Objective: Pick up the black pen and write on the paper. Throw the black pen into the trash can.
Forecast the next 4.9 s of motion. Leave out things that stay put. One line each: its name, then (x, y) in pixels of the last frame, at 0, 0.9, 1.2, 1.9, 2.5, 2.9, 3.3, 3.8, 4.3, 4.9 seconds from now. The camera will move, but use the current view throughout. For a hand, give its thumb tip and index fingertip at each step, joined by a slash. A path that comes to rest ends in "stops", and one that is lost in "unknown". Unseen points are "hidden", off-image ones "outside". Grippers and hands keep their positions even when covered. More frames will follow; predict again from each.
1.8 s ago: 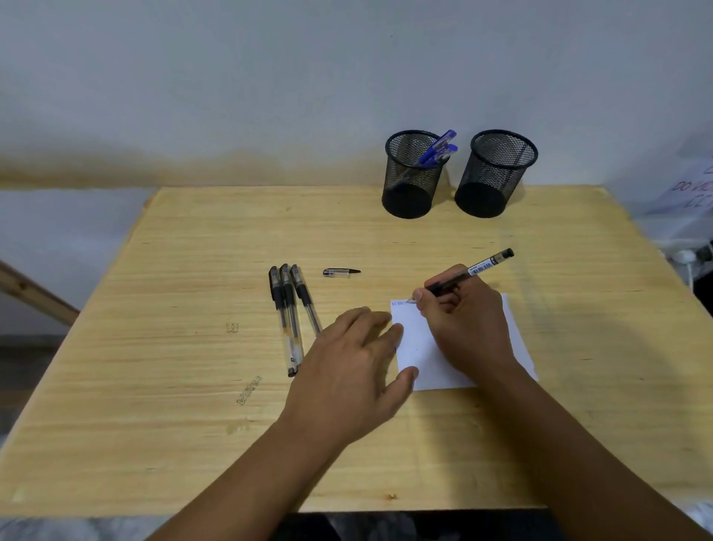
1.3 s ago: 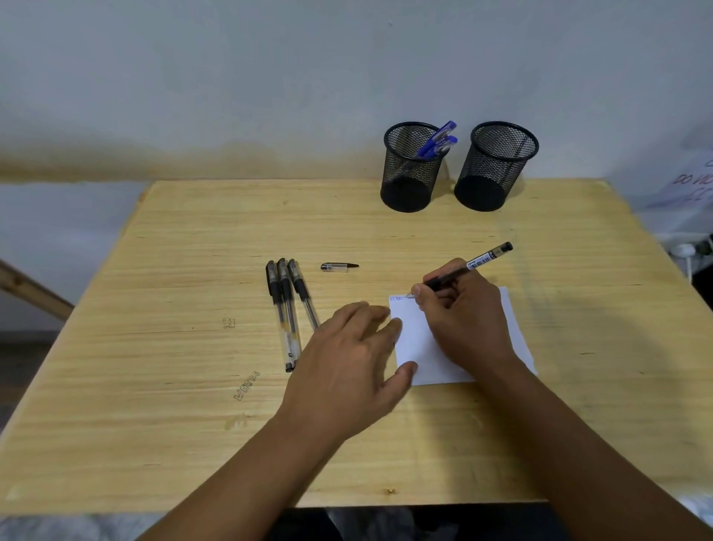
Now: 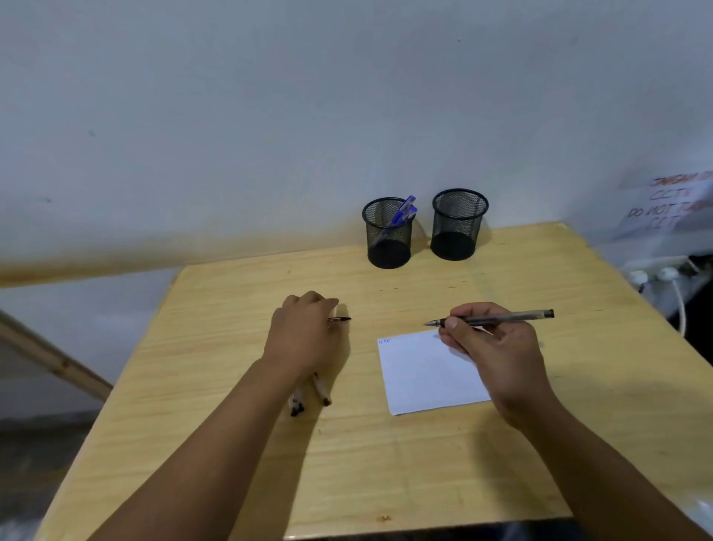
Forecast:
black gel pen: (490, 319) (533, 325) (553, 349) outside outside outside hidden hidden hidden hidden
black gel pen: (319, 386) (319, 386) (319, 386) (319, 386) (319, 386) (319, 386) (319, 386) (319, 386) (319, 386) (305, 357)
clear pen cap with black clip: (338, 319) (447, 333) (485, 344) (662, 389) outside outside hidden hidden hidden hidden
left hand: (336, 321)/(338, 302) (449, 343)/(453, 332) (481, 351)/(487, 344) (665, 407)/(669, 379) outside outside outside (662, 413)/(650, 357) (355, 320)/(355, 296) (296, 328)/(310, 329)
right hand: (450, 323)/(452, 315) (484, 334)/(492, 326) (505, 353)/(509, 342) outside/(710, 395) outside outside outside outside (469, 345)/(467, 340) (323, 375)/(315, 356)

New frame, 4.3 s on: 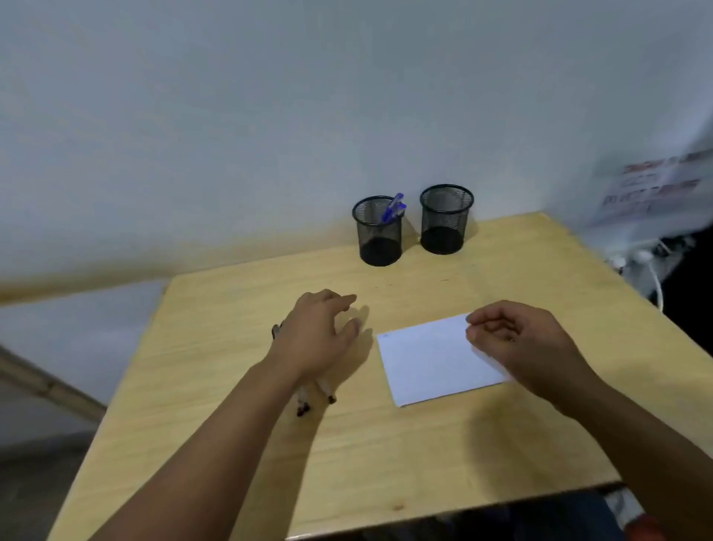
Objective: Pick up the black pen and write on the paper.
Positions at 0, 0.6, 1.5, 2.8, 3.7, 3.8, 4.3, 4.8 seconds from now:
black gel pen: (323, 387) (311, 356) (432, 321) (467, 328) (428, 295) (430, 299) (436, 296) (438, 300)
clear pen cap with black clip: hidden (299, 338) (399, 317) hidden (334, 320) stops
left hand: (356, 317)/(355, 293) (297, 329)/(311, 330) (410, 316)/(409, 312) (346, 323)/(348, 312) (405, 381)/(382, 337) stops
right hand: (470, 333)/(467, 328) (328, 373)/(319, 354) (412, 324)/(409, 321) (458, 322)/(445, 307) (404, 314)/(402, 309) (403, 317)/(402, 311) stops

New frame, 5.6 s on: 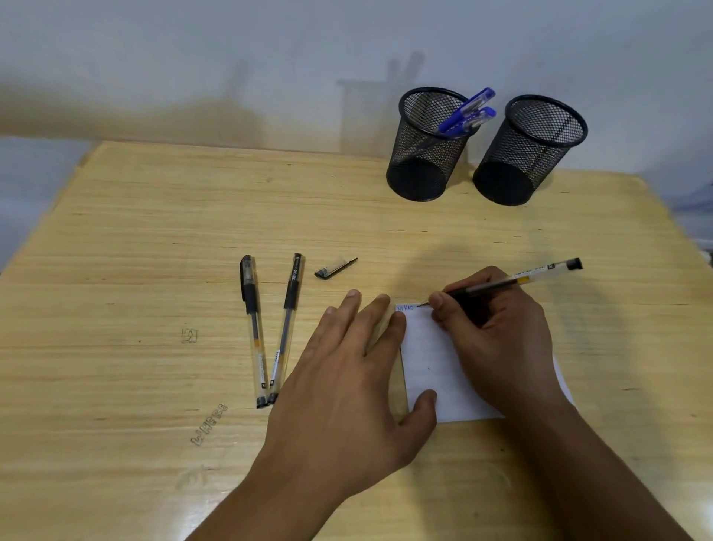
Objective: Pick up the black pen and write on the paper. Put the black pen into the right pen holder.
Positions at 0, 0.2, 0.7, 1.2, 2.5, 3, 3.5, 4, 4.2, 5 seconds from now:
black gel pen: (500, 284) (497, 286) (497, 288) (504, 289) (552, 281) (604, 323) (632, 325) (594, 326) (569, 342) (622, 268)
clear pen cap with black clip: (335, 269) (335, 269) (335, 269) (335, 269) (335, 269) (336, 268) (379, 276) (444, 327) (459, 345) (522, 305)
left hand: (432, 391)/(399, 312) (433, 392)/(400, 312) (430, 391)/(399, 315) (433, 392)/(400, 315) (434, 392)/(405, 303) (337, 268)/(330, 237) (365, 274)/(372, 263) (425, 330)/(435, 314) (444, 349)/(456, 333) (520, 323)/(519, 286)
right hand: (434, 293)/(442, 296) (432, 294)/(439, 296) (430, 295)/(438, 297) (436, 296)/(444, 297) (484, 281)/(487, 269) (519, 315)/(527, 302) (541, 323)/(556, 309) (502, 330)/(515, 327) (493, 352)/(506, 342) (569, 288)/(561, 281)

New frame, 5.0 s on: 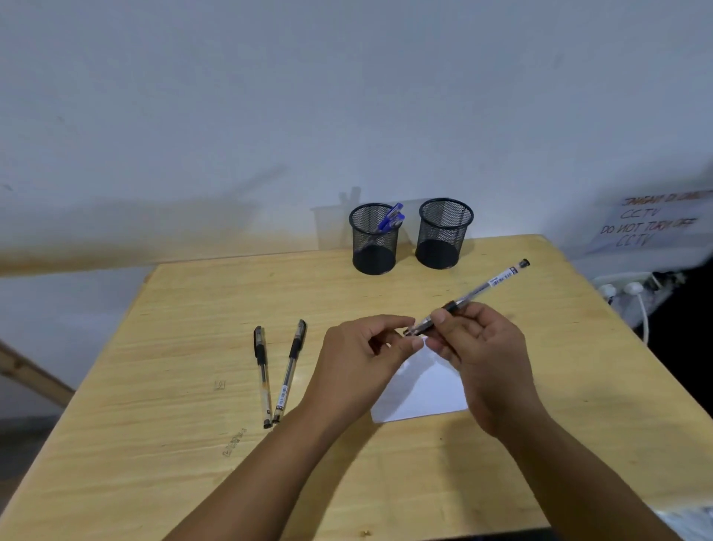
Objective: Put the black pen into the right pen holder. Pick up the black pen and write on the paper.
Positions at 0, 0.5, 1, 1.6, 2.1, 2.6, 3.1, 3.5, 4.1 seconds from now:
black gel pen: (467, 298) (412, 207) (397, 220) (380, 236) stops
black gel pen: (290, 370) (290, 370) (290, 370) (290, 370) (287, 372) (338, 333) (415, 346) (423, 354) (421, 353)
clear pen cap with black clip: (419, 328) (445, 216) (420, 219) (394, 223) stops
clear pen cap with black clip: (301, 331) (301, 331) (301, 331) (301, 331) (299, 331) (309, 299) (379, 328) (386, 337) (387, 339)
left hand: (417, 338)/(415, 317) (390, 265)/(348, 238) (387, 254)/(363, 231) (321, 295)/(322, 288) (293, 317)/(300, 326) (314, 287)/(306, 290) (383, 323)/(372, 321) (392, 337)/(380, 336) (390, 338)/(382, 334)
right hand: (439, 313)/(439, 310) (439, 211)/(432, 210) (395, 217)/(389, 215) (330, 332)/(331, 315) (272, 415)/(276, 379) (384, 369)/(358, 350) (414, 345)/(403, 339) (400, 343)/(395, 348) (395, 345)/(411, 361)

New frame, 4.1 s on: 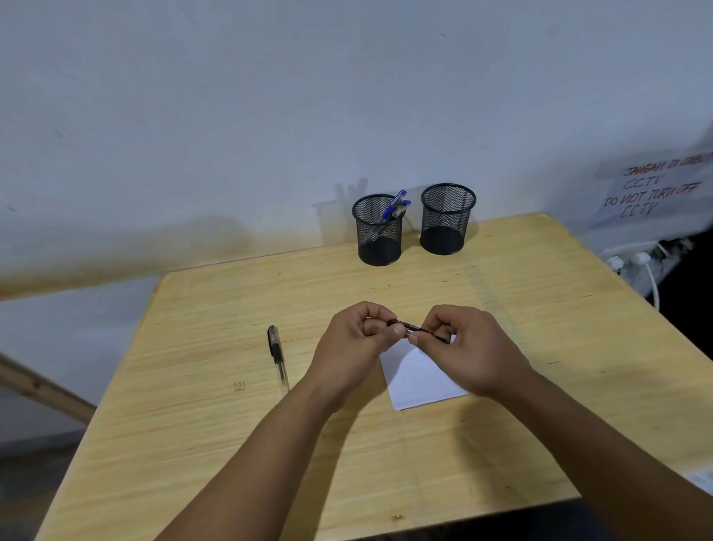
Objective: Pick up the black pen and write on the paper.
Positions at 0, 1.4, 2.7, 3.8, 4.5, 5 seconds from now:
black gel pen: (437, 337) (465, 300) (440, 309) (443, 309) (445, 309) (450, 305)
clear pen cap with black clip: (401, 326) (338, 320) stops
left hand: (404, 325)/(396, 322) (402, 382)/(376, 331) (402, 377)/(376, 323) stops
right hand: (410, 332)/(427, 345) (437, 307)/(433, 303) (404, 324)/(414, 325) (405, 321)/(416, 323) (407, 321)/(416, 322) (412, 316)/(422, 317)

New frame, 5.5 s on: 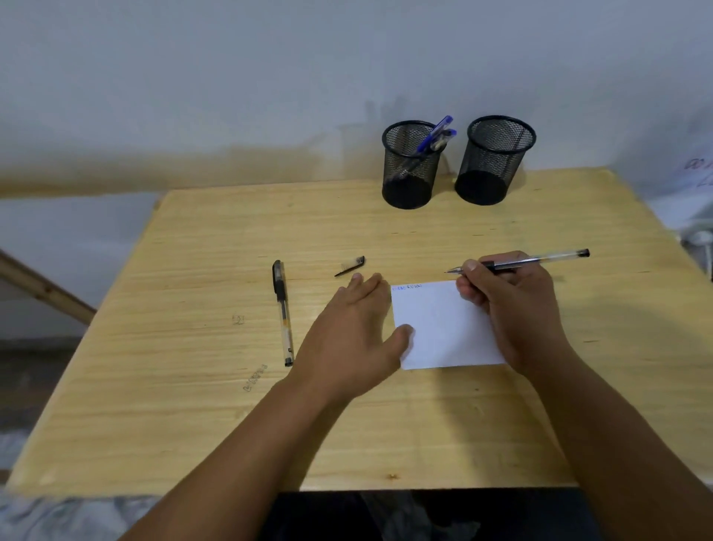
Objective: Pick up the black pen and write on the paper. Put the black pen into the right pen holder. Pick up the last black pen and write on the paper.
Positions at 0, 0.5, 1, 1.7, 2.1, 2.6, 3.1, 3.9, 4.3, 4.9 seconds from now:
black gel pen: (518, 261) (544, 278) (532, 279) (516, 282) (515, 283) (513, 295) (568, 165) (508, 154) (516, 146) (516, 146)
clear pen cap with black clip: (351, 265) (351, 265) (357, 273) (413, 260) (435, 264) (439, 267) (569, 224) (540, 127) (545, 131) (545, 131)
left hand: (407, 326)/(390, 277) (361, 258)/(358, 233) (363, 254)/(367, 248) (399, 247)/(401, 251) (423, 256)/(423, 256) (428, 265)/(424, 257) (485, 222)/(468, 211) (511, 171)/(479, 158) (460, 209)/(447, 187) (264, 276)/(289, 252)
right hand: (470, 263)/(469, 267) (490, 280)/(492, 280) (470, 284)/(478, 284) (450, 282)/(457, 266) (454, 282)/(472, 271) (451, 286)/(467, 276) (567, 187)/(568, 178) (515, 133)/(526, 119) (536, 167)/(547, 154) (300, 318)/(308, 314)

